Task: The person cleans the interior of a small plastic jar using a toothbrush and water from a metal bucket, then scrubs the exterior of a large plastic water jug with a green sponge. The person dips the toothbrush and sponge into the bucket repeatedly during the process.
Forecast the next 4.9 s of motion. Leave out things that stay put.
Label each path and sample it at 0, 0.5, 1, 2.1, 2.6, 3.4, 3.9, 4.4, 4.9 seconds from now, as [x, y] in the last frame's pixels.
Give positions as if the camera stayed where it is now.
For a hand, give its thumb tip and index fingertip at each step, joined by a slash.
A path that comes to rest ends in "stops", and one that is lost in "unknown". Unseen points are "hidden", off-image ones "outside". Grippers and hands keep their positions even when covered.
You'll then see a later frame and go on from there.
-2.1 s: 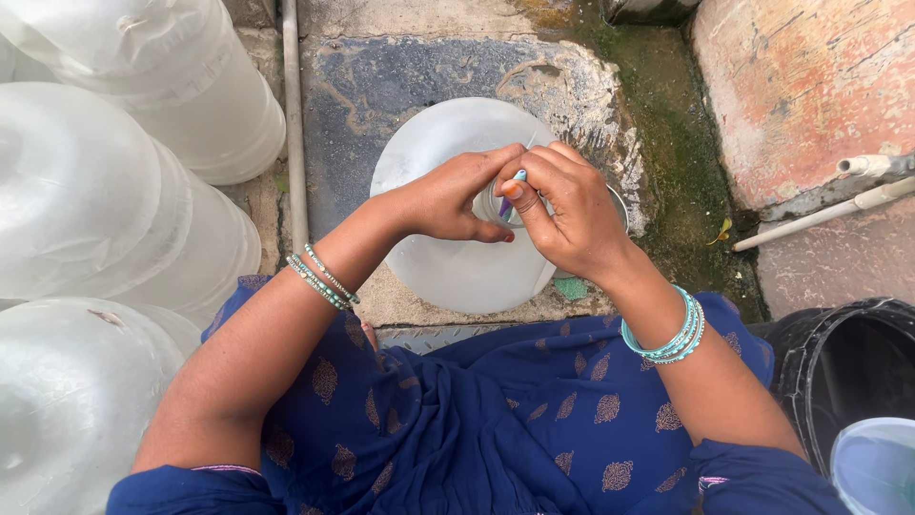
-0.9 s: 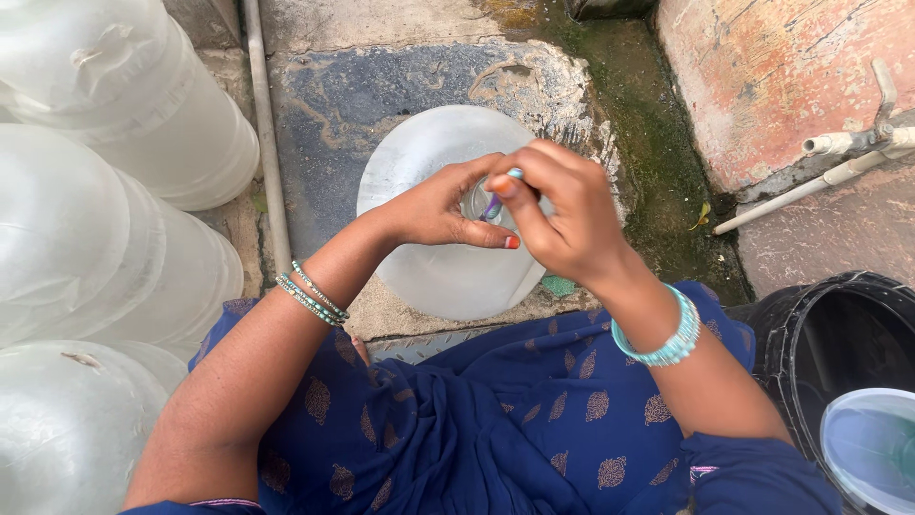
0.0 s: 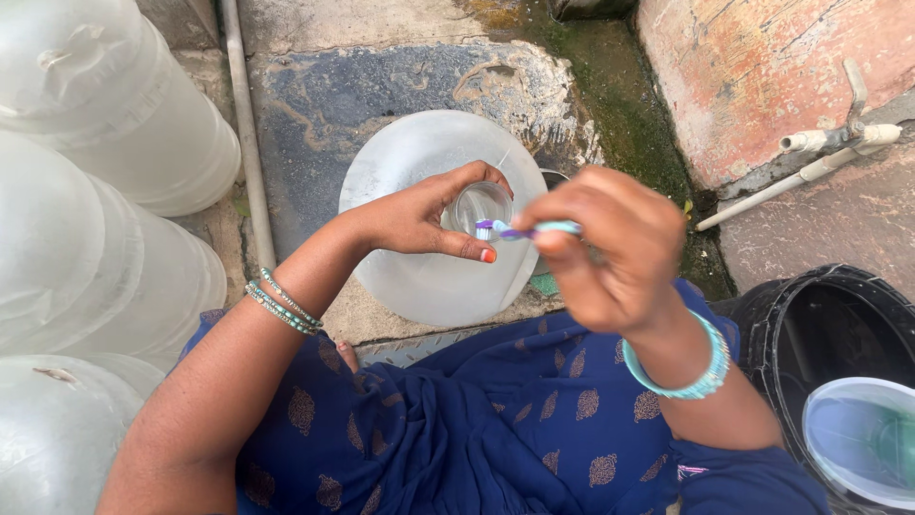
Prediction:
purple and teal toothbrush: [520, 230] [524, 243] [512, 236] [510, 228] [528, 216] [484, 207] [475, 210] [466, 214] [477, 201]
left hand: [487, 261]/[506, 197] [478, 257]/[495, 194] [471, 252]/[489, 189] [471, 256]/[490, 196] [469, 246]/[484, 183] [477, 255]/[496, 190] [473, 257]/[499, 197] [463, 251]/[481, 206] [490, 234]/[480, 168]
right hand: [531, 225]/[529, 220] [529, 243]/[522, 230] [526, 240]/[519, 226] [527, 224]/[518, 215] [561, 204]/[540, 198] [486, 182]/[489, 193] [466, 186]/[473, 195] [461, 192]/[462, 196] [472, 185]/[475, 190]

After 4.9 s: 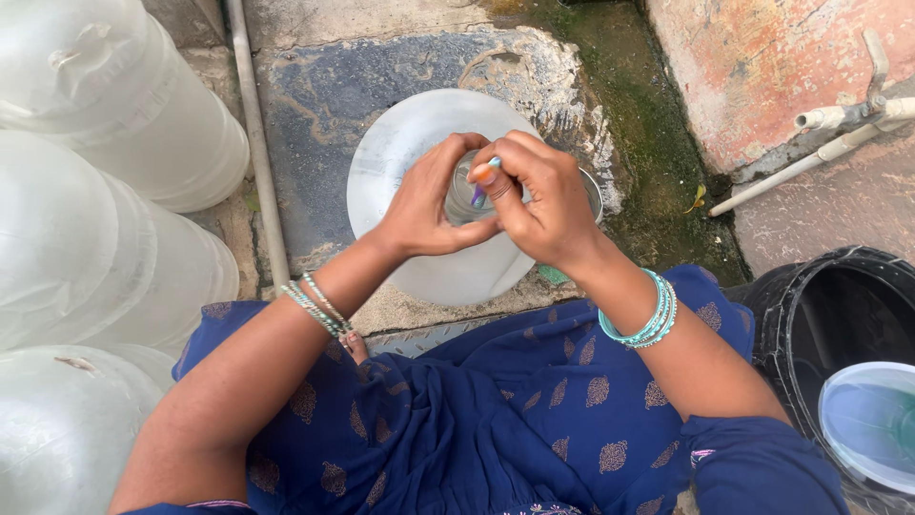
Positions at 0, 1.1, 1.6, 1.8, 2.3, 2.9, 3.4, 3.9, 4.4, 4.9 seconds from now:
purple and teal toothbrush: [483, 186] [545, 198] [541, 199] [485, 187] [480, 186] [477, 182] [491, 178] [504, 177] [511, 174] [524, 166]
left hand: [498, 220]/[486, 153] [501, 231]/[502, 166] [499, 234]/[503, 171] [495, 231]/[500, 166] [475, 217]/[476, 159] [485, 220]/[486, 156] [496, 226]/[498, 160] [500, 234]/[506, 166] [490, 219]/[491, 150] [493, 224]/[496, 153]
right hand: [478, 169]/[481, 175] [573, 171]/[554, 168] [565, 179]/[550, 175] [498, 161]/[493, 166] [490, 169]/[485, 167] [484, 153]/[477, 158] [502, 145]/[493, 157] [522, 152]/[510, 167] [538, 148]/[522, 161] [567, 126]/[542, 145]

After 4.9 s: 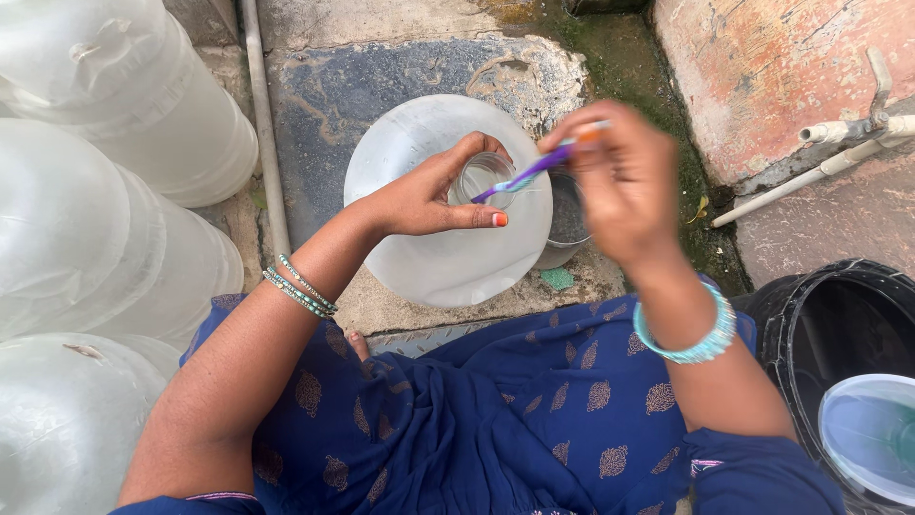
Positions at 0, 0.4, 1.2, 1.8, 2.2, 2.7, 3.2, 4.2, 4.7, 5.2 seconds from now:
purple and teal toothbrush: [535, 169] [562, 168] [509, 176] [527, 171] [506, 176] stops
right hand: [579, 131]/[553, 149] [627, 111]/[587, 139] [537, 133]/[519, 155] [572, 127]/[544, 149] [526, 135]/[509, 157] [529, 140]/[515, 161] [529, 146]/[514, 162] [542, 141]/[525, 159] [546, 142]/[530, 159] [538, 147]/[524, 165]

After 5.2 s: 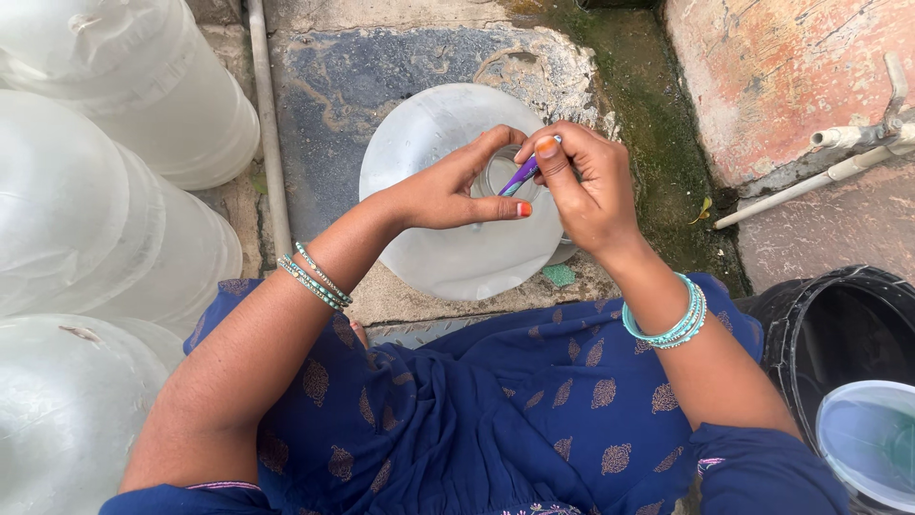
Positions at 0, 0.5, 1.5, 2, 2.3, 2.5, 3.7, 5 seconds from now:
purple and teal toothbrush: [525, 172] [539, 166] [545, 186] [547, 173] [593, 164] [550, 159] [583, 164] [535, 154]
left hand: [524, 215]/[530, 150] [525, 217]/[531, 153] [560, 242]/[569, 177] [544, 218]/[549, 160] [535, 206]/[541, 145] [538, 216]/[544, 151] [528, 218]/[537, 154] [517, 217]/[526, 152]
right hand: [556, 141]/[538, 159] [586, 125]/[560, 146] [553, 157]/[544, 175] [583, 134]/[563, 152] [686, 118]/[643, 142] [586, 124]/[565, 145] [659, 118]/[623, 140] [585, 112]/[555, 131]

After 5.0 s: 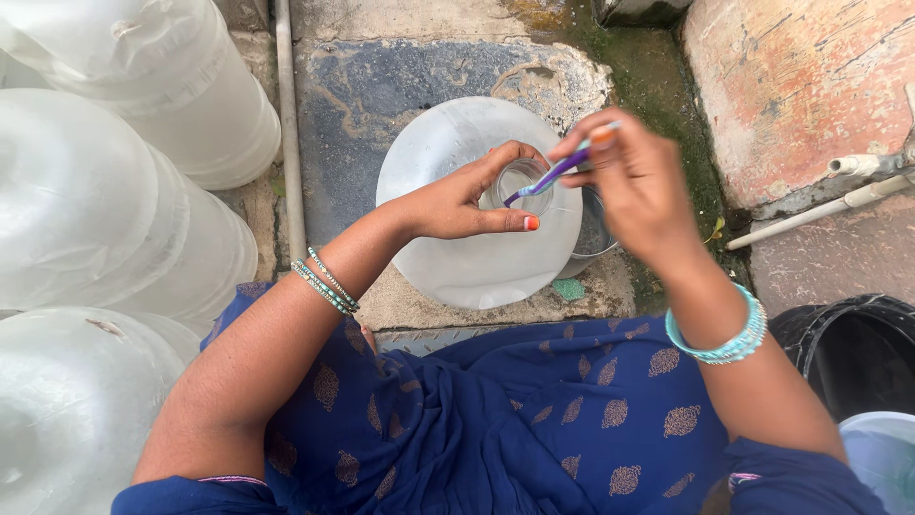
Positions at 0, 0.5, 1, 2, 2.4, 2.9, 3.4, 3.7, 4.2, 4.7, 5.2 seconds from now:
purple and teal toothbrush: [556, 170] [543, 177] [573, 176] [542, 185] [564, 190] [593, 195] [618, 193] [564, 191] [555, 190] [546, 192] [546, 190]
left hand: [534, 231]/[544, 166] [531, 229]/[543, 165] [532, 242]/[553, 184] [531, 239]/[550, 176] [531, 242]/[549, 180] [530, 247]/[552, 187] [534, 246]/[556, 184] stops
right hand: [609, 132]/[576, 148] [568, 156]/[543, 167] [613, 144]/[583, 157] [569, 153]/[551, 172] [607, 170]/[580, 182] [637, 168]/[598, 180] [675, 175]/[632, 185] [603, 167]/[576, 182] [592, 160]/[567, 175] [578, 158]/[559, 176] [573, 161]/[552, 173]

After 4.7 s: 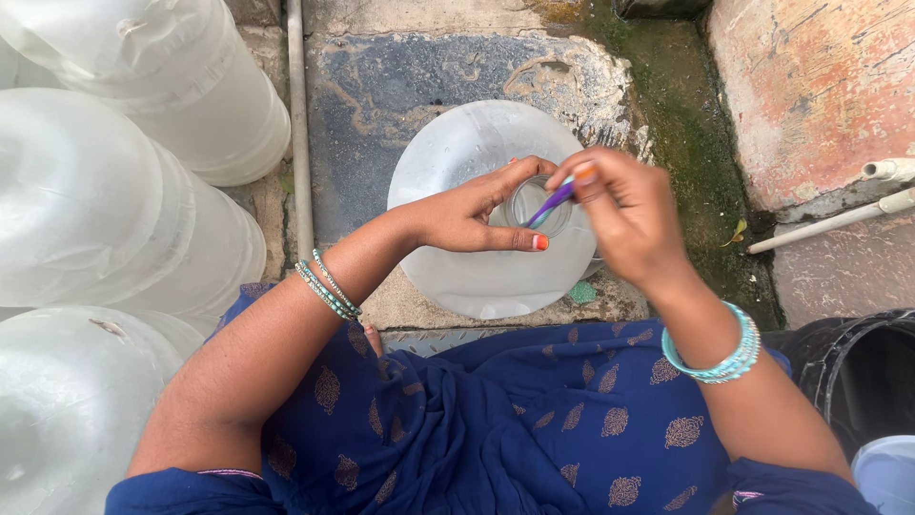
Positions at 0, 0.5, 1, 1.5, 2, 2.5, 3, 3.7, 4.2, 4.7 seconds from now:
purple and teal toothbrush: [556, 199] [556, 197] [560, 190] [545, 232] [550, 165] [558, 178] [640, 169] [564, 169] [566, 176] [575, 193]
large translucent plastic water jug: [493, 209] [494, 208] [488, 206] [503, 218] [488, 194] [473, 213] [482, 209] [488, 205] stops
left hand: [543, 249]/[564, 186] [543, 251]/[566, 184] [536, 247]/[558, 179] [548, 279]/[578, 224] [551, 220]/[537, 146] [533, 249]/[561, 163] [562, 257]/[570, 188] [561, 242]/[571, 178] [563, 243]/[576, 177] [565, 249]/[579, 185]
right hand: [590, 166]/[570, 182] [584, 167]/[562, 179] [595, 151]/[568, 170] [546, 228]/[551, 218] [594, 141]/[565, 152] [596, 134]/[565, 159] [737, 104]/[681, 129] [631, 114]/[598, 140] [620, 138]/[590, 163] [627, 163]/[599, 184]

